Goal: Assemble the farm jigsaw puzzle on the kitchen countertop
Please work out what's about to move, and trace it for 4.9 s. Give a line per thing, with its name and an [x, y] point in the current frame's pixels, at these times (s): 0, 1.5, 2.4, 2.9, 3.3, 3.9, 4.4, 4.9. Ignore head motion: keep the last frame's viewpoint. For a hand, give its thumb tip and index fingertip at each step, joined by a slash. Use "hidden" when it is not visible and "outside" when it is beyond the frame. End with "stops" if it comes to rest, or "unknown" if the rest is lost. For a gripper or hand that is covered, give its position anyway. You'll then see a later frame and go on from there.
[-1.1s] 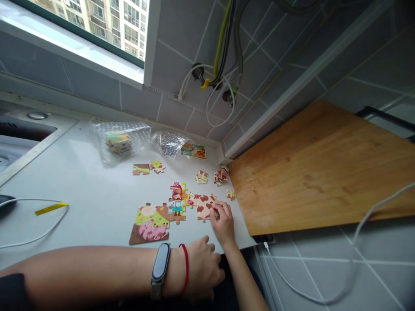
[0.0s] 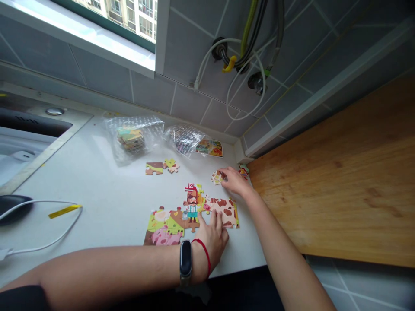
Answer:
white fence corner puzzle piece: [219, 177] [223, 232] [229, 235] [231, 237] [231, 238] [230, 237] [231, 242] [236, 241]
left hand: [222, 253]/[227, 230] [212, 193]/[214, 192] stops
right hand: [224, 181]/[216, 173] [223, 247]/[225, 228] [237, 246]/[230, 234] [232, 248]/[232, 229] [236, 247]/[235, 230] [229, 245]/[235, 232] [235, 244]/[241, 239] [243, 240]/[243, 235]

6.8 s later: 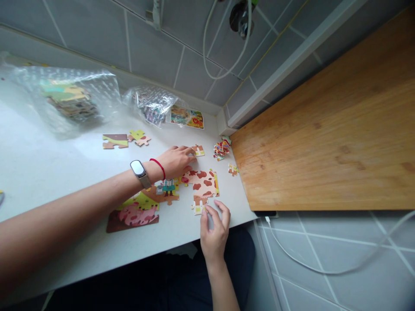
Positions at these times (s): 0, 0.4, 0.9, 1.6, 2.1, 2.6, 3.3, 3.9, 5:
white fence corner puzzle piece: [199, 207] [198, 207] [199, 207] [199, 208] [199, 208] [199, 208] [199, 208] [197, 206] [217, 210]
brown and cream fence puzzle piece: [199, 151] [198, 151] [199, 152] [203, 161] [194, 150] [194, 144] [199, 152] [187, 219] [211, 214]
left hand: [191, 167]/[195, 162] [192, 165]/[196, 158] [192, 164]/[198, 160] [202, 178]/[205, 171] [190, 161]/[192, 160] [186, 154]/[193, 151] [193, 149]/[195, 151] [179, 224]/[180, 227] [210, 216]/[216, 210]
right hand: [207, 211]/[205, 206] [207, 212]/[204, 205] [208, 212]/[204, 206] [208, 212]/[204, 207] [208, 212]/[203, 206] [208, 212]/[204, 207] [208, 213]/[204, 207] [208, 214]/[204, 207] [232, 216]/[228, 207]

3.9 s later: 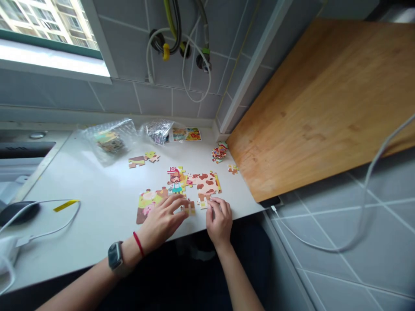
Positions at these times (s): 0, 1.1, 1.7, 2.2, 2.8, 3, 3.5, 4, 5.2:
white fence corner puzzle piece: [203, 202] [220, 203] [218, 200] [219, 200] stops
brown and cream fence puzzle piece: [190, 207] [212, 205] [212, 202] [213, 203] [212, 202] [214, 203] hidden hidden [199, 200]
left hand: [185, 212]/[187, 216] [214, 208]/[217, 202] [212, 204]/[216, 192] [217, 204]/[220, 199] [215, 202]/[219, 195] [215, 203]/[220, 196] [217, 200]/[218, 194] [214, 195]/[216, 195] [158, 165]/[153, 174]
right hand: [211, 206]/[207, 202] [232, 205]/[227, 199] [219, 218]/[216, 203] [225, 218]/[223, 201] [229, 214]/[224, 208] [230, 213]/[225, 210] [233, 212]/[226, 212] [227, 174]/[224, 178] [222, 157]/[222, 149]

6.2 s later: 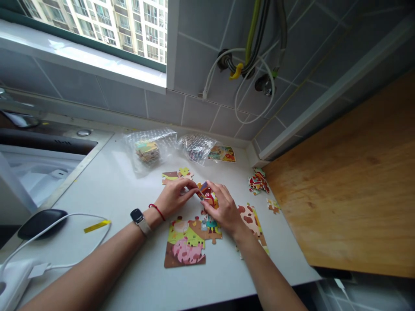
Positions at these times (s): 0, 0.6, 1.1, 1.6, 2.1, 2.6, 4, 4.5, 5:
red and blue barn edge puzzle piece: [204, 189] [206, 194] [204, 202] [200, 205] [198, 208] [198, 208] [181, 211] stops
left hand: [198, 188]/[196, 190] [200, 193]/[200, 191] [203, 205]/[205, 200] [198, 203]/[202, 203] [197, 202]/[200, 204] [197, 206]/[200, 205] [183, 203]/[184, 204] [182, 205]/[183, 201] [180, 191]/[182, 190]
right hand: [205, 200]/[206, 179] [212, 193]/[209, 191] [207, 198]/[204, 198] [209, 197]/[205, 197] [207, 199]/[203, 199] [206, 201]/[203, 200] [190, 226]/[183, 223] [198, 212]/[190, 211] [212, 193]/[207, 196]

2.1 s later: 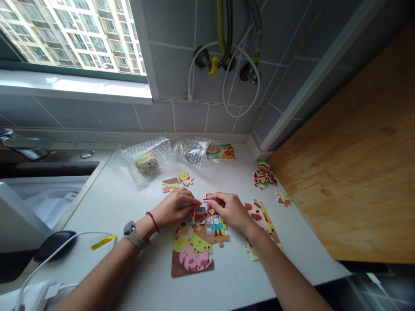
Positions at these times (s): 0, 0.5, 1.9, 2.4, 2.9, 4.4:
red and blue barn edge puzzle piece: [200, 212] [201, 212] [184, 217] stops
left hand: [198, 206]/[203, 208] [200, 210]/[203, 209] [185, 209]/[187, 210] [184, 211]/[185, 207] [179, 197]/[182, 196] [169, 194]/[175, 193]
right hand: [209, 202]/[206, 201] [208, 203]/[206, 203] [194, 232]/[188, 229] [199, 217]/[193, 216] [212, 195]/[209, 198] [265, 184]/[265, 176]

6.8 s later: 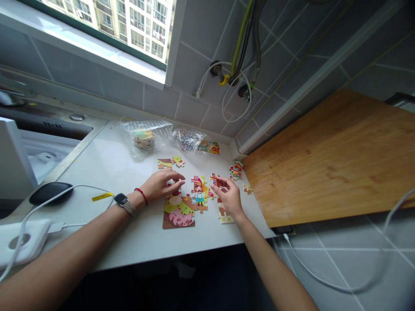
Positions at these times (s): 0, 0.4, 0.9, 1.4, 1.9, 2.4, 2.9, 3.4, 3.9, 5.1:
red barn inner puzzle piece: [215, 182] [184, 174] [181, 176] [188, 187] [186, 189] [186, 188] [186, 190] [185, 189] [186, 190] hidden
left hand: [183, 181]/[183, 181] [179, 173]/[183, 169] [176, 173]/[182, 173] [174, 171]/[181, 171] [177, 175]/[181, 176] [183, 189]/[184, 182] [181, 190]/[184, 188] [171, 174]/[183, 173] [165, 167]/[161, 149] [236, 179]/[244, 161]
right hand: [212, 185]/[216, 178] [189, 178]/[189, 174] [185, 177]/[183, 170] [189, 180]/[192, 183] [185, 185]/[191, 184] [192, 182]/[195, 184] [191, 191]/[195, 188] [191, 183]/[197, 189] [192, 181]/[196, 187] unknown

